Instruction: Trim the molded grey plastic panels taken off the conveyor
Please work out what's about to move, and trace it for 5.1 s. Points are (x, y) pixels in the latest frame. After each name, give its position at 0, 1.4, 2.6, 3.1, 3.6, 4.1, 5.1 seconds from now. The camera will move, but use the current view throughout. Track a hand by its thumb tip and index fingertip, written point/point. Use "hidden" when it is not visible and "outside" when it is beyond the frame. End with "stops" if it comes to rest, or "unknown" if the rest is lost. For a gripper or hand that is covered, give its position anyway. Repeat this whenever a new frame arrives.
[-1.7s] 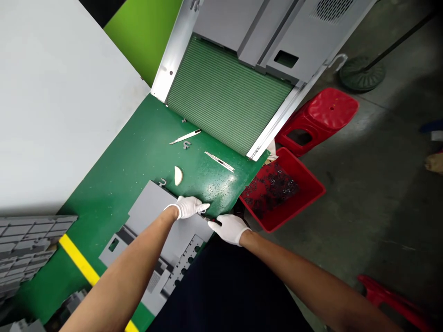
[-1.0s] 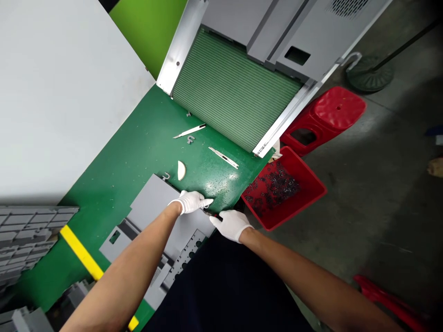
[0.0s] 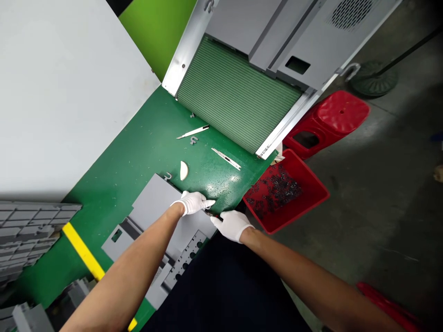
grey molded plastic panel: (159, 240) (157, 241) (141, 237) (141, 237) (149, 237) (129, 230) (122, 213)
black and red cutting pliers: (215, 216) (215, 213) (232, 209) (238, 222) (223, 214) (180, 189) (178, 190)
grey hook-shaped plastic sprue: (207, 207) (207, 205) hidden (249, 179) hidden hidden hidden
left hand: (215, 201)/(204, 210) (215, 199)/(203, 208) (203, 180)/(208, 188) (250, 187)/(249, 180) (174, 168)/(171, 175) (170, 175)/(169, 181) (167, 173)/(165, 181)
right hand: (212, 217)/(222, 223) (211, 215)/(221, 219) (228, 209)/(234, 220) (237, 223)/(242, 235) (220, 212)/(226, 224) (171, 190)/(184, 197) (167, 188)/(181, 195)

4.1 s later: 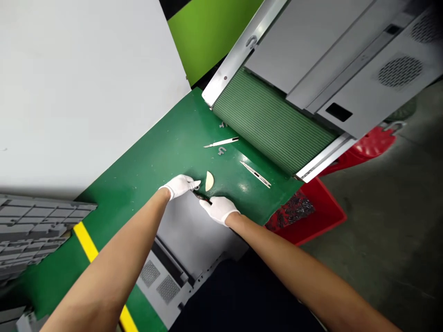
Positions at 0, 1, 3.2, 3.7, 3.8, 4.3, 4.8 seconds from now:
grey molded plastic panel: (181, 251) (173, 231) (198, 242) (148, 321) outside hidden hidden
black and red cutting pliers: (204, 198) (200, 198) (258, 227) (239, 207) stops
white utility knife: (256, 174) (256, 174) (256, 174) (248, 167) (245, 167) (163, 228) outside
left hand: (201, 184)/(196, 190) (198, 182)/(193, 190) (195, 173)/(184, 179) unknown
right hand: (201, 200)/(210, 209) (196, 198)/(207, 205) (263, 228)/(263, 241) (251, 176)/(253, 172) (254, 172)/(252, 172) (148, 251)/(161, 250) outside/(26, 314)

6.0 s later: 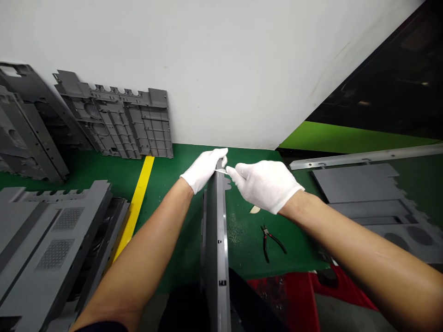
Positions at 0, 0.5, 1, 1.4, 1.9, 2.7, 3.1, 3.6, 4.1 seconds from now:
white utility knife: (227, 172) (227, 172) (227, 172) (228, 173) (228, 173) (229, 175) (230, 176) (229, 176) (259, 195)
left hand: (228, 149)/(223, 167) (229, 149)/(224, 167) (229, 150)/(224, 167) (230, 151)/(224, 167) (231, 150)/(225, 167) (232, 150)/(225, 166) (232, 150)/(225, 165) (229, 149)/(225, 166) (229, 168)/(230, 156)
right hand: (229, 172)/(245, 181) (228, 173)/(245, 180) (229, 172)/(246, 180) (230, 173)/(247, 181) (230, 174)/(247, 181) (231, 176)/(248, 182) (231, 176)/(249, 182) (231, 175)/(246, 180) (264, 193)/(263, 217)

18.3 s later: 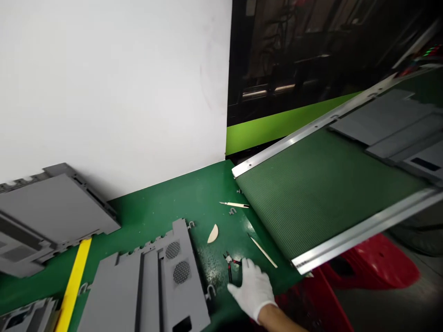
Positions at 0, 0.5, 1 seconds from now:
grey molded plastic panel: (145, 290) (145, 307) (154, 293)
black and red cutting pliers: (233, 266) (241, 279) (227, 314)
right hand: (238, 279)/(245, 257) (246, 299)/(242, 294) outside/(234, 329)

